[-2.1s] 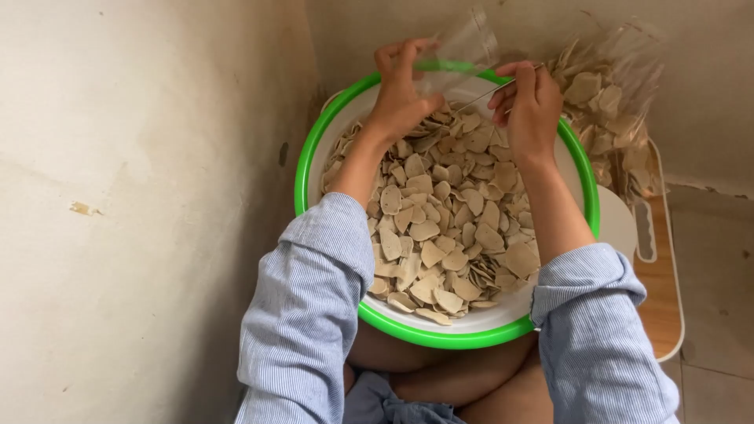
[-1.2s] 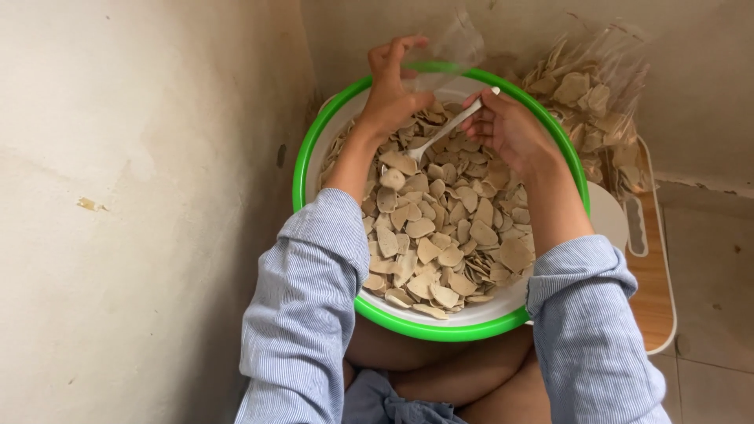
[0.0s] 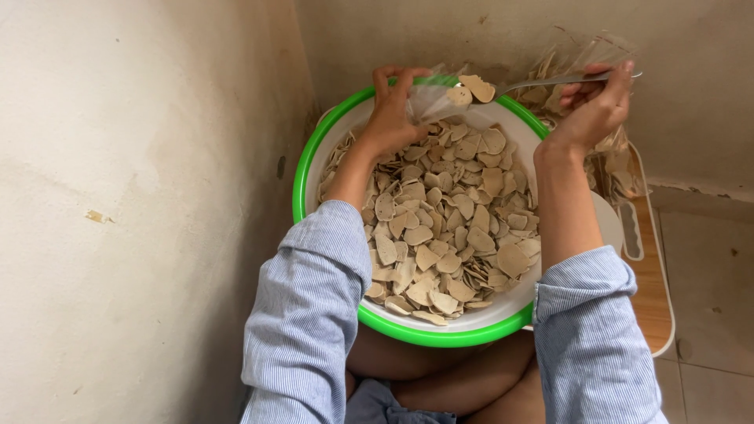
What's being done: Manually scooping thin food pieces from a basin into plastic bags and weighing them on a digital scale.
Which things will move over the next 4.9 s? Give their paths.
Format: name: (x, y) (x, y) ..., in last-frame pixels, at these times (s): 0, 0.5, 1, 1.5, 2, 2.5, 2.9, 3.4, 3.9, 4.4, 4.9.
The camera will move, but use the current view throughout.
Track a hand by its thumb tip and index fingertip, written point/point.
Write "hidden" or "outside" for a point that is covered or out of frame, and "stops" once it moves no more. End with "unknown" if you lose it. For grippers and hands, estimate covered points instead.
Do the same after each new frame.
metal spoon: (536, 82) (542, 78) (540, 80) (535, 77) (513, 75) (556, 75) (497, 108) (462, 124) (482, 110) (495, 98) (454, 139)
small clear plastic bag: (437, 97) (435, 96) (449, 104) (450, 107) (446, 106) (426, 68) stops
left hand: (420, 134)/(429, 72) (420, 132)/(427, 72) (437, 137)/(444, 82) (434, 142)/(439, 95) (441, 131)/(434, 84) (437, 105)/(426, 70) (435, 105)/(423, 62) stops
right hand: (633, 69)/(591, 72) (638, 65)/(593, 66) (640, 64)/(599, 66) (634, 65)/(595, 66) (592, 56)/(560, 54) (656, 82)/(622, 72) (568, 59)/(538, 76) (520, 66)/(499, 90) (532, 65)/(513, 83) (570, 65)/(538, 79) (500, 72)/(484, 99)

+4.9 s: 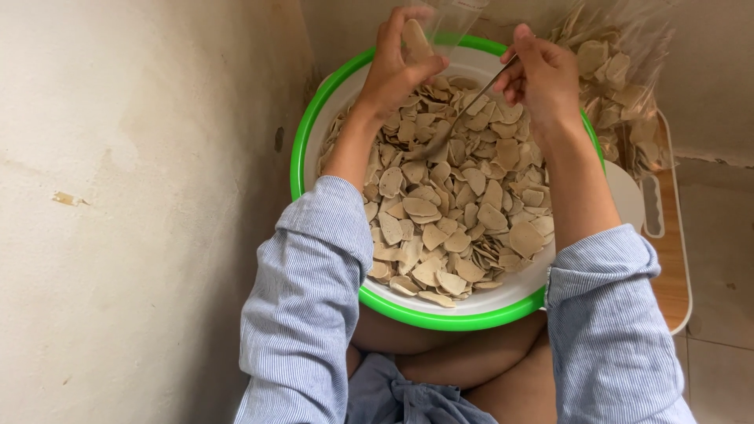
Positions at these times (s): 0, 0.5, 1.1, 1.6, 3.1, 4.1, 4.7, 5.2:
metal spoon: (469, 106) (507, 99) (508, 130) (477, 102) (505, 76) (492, 82) (478, 92) (455, 98)
right hand: (525, 28)/(505, 61) (584, 6)/(550, 52) (498, 48)/(495, 91) (515, 38)/(499, 69) (573, 25)/(536, 50) (563, 27)/(527, 51) (543, 36)/(509, 63) (500, 63)/(473, 80)

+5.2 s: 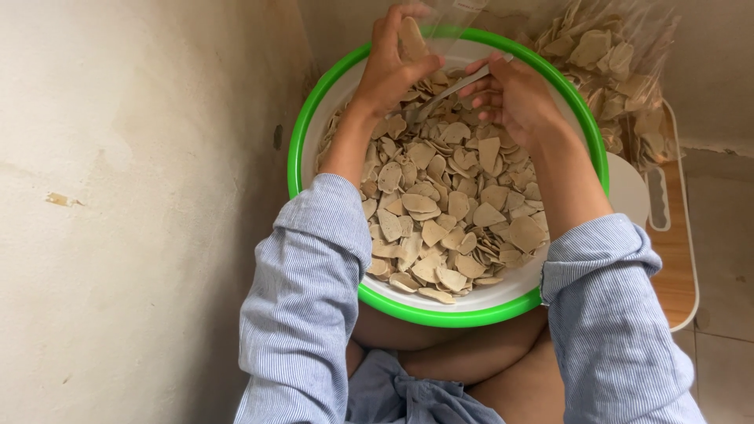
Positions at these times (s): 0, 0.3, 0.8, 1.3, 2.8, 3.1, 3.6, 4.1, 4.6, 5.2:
metal spoon: (451, 90) (452, 87) (497, 78) (546, 32) (562, 10) (604, 10) (557, 30) (549, 36) (507, 59) (454, 142)
small clear plastic bag: (435, 26) (435, 26) (443, 45) (448, 59) (456, 59) (425, 33) (411, 10) outside (431, 2) (421, 7)
left hand: (440, 62)/(428, 13) (440, 62)/(429, 12) (443, 78)/(432, 20) (443, 97)/(442, 36) (446, 98)/(451, 47) (436, 72)/(438, 29) (428, 45)/outside (441, 45)/outside (457, 55)/outside (448, 56)/outside
right hand: (496, 52)/(469, 70) (500, 50)/(473, 65) (575, 7)/(542, 33) outside/(614, 14) (686, 15)/outside (724, 22)/(674, 13) outside/(608, 4) outside/(586, 10) (542, 5)/(521, 35) (485, 58)/(480, 83)

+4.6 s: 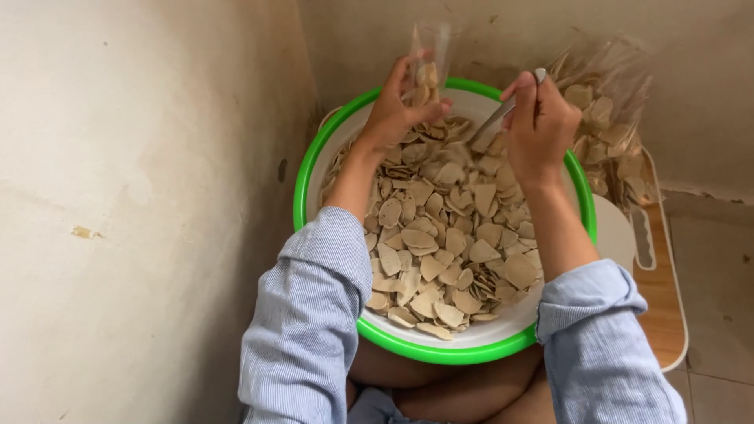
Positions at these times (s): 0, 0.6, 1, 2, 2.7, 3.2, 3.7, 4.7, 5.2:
metal spoon: (495, 118) (449, 187) (485, 129) (484, 130) (502, 101) (498, 120) (482, 138) (534, 108) (554, 96)
small clear plastic bag: (428, 67) (418, 71) (422, 70) (435, 92) (430, 88) (434, 88) (439, 90) (447, 114) (448, 114)
left hand: (451, 112)/(429, 52) (442, 112)/(425, 53) (441, 111)/(425, 54) (446, 120)/(431, 77) (439, 124)/(426, 75) (438, 123)/(426, 76) (441, 127)/(430, 76) (433, 151)/(436, 96) (433, 148)/(437, 96)
right hand: (523, 76)/(507, 98) (476, 115)/(472, 136) (524, 83)/(519, 107) (510, 79)/(497, 115) (560, 65)/(533, 78) (566, 74)/(537, 93) (539, 87)/(512, 110) (658, 71)/(613, 85) (662, 76)/(619, 83)

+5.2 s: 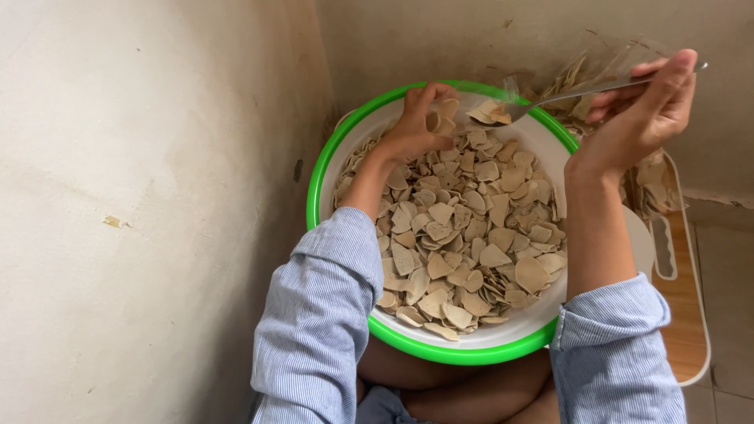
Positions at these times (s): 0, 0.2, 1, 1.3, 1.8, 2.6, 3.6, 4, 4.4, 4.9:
metal spoon: (571, 94) (545, 93) (510, 174) (462, 187) (484, 126) (520, 118) (489, 145) (545, 118) (570, 101) (556, 102)
small clear plastic bag: (463, 113) (460, 117) (448, 81) (442, 79) (441, 80) (446, 81) (456, 104) (457, 114) (464, 120) (466, 127)
left hand: (447, 147)/(452, 95) (446, 145)/(452, 93) (454, 121)/(451, 72) (456, 122)/(442, 62) (456, 116)/(437, 62) (451, 121)/(449, 77) (459, 140)/(458, 90) (448, 149)/(462, 96) (447, 153)/(466, 104) (454, 157)/(471, 105)
right hand: (687, 73)/(641, 81) (626, 64)/(596, 70) (580, 56)/(559, 105) (471, 138)/(478, 148) (516, 84)/(523, 100) (572, 64)/(555, 76) (555, 72)/(531, 96) (641, 57)/(612, 76) (711, 63)/(662, 75) (639, 57)/(614, 72)

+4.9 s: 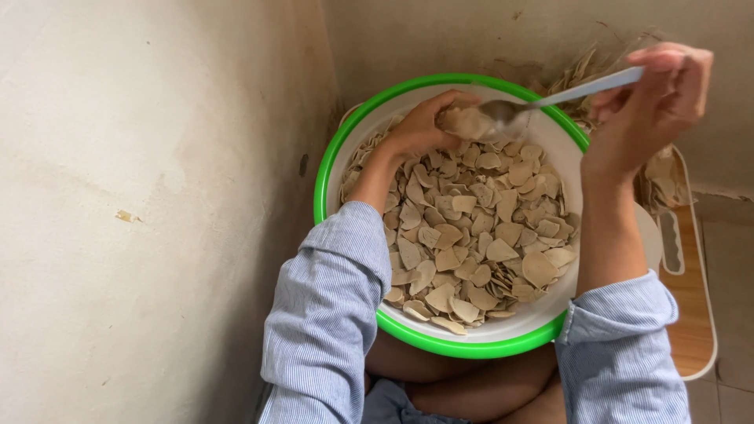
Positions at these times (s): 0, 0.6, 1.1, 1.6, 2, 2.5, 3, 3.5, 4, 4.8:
metal spoon: (570, 94) (602, 83) (481, 191) (483, 174) (541, 102) (509, 123) (541, 92) (537, 92) (513, 99) (510, 130)
small clear plastic bag: (475, 120) (448, 71) (436, 67) (442, 70) (446, 74) (451, 77) (450, 77) (448, 72) (451, 82) (448, 90)
left hand: (463, 151)/(480, 97) (438, 99)/(439, 64) (450, 89)/(438, 56) (449, 103)/(435, 62) (452, 108)/(440, 65) (456, 110)/(446, 70) (456, 108)/(447, 70) (454, 107)/(445, 69) (456, 114)/(449, 75) (449, 121)/(448, 84)
right hand: (659, 48)/(631, 63) (726, 82)/(698, 74) (488, 166)/(494, 164) (494, 131)/(495, 143) (596, 58)/(574, 84) (544, 79)/(530, 98) (600, 58)/(570, 72) (588, 57)/(564, 77) (575, 69)/(538, 73) (549, 92)/(524, 108)

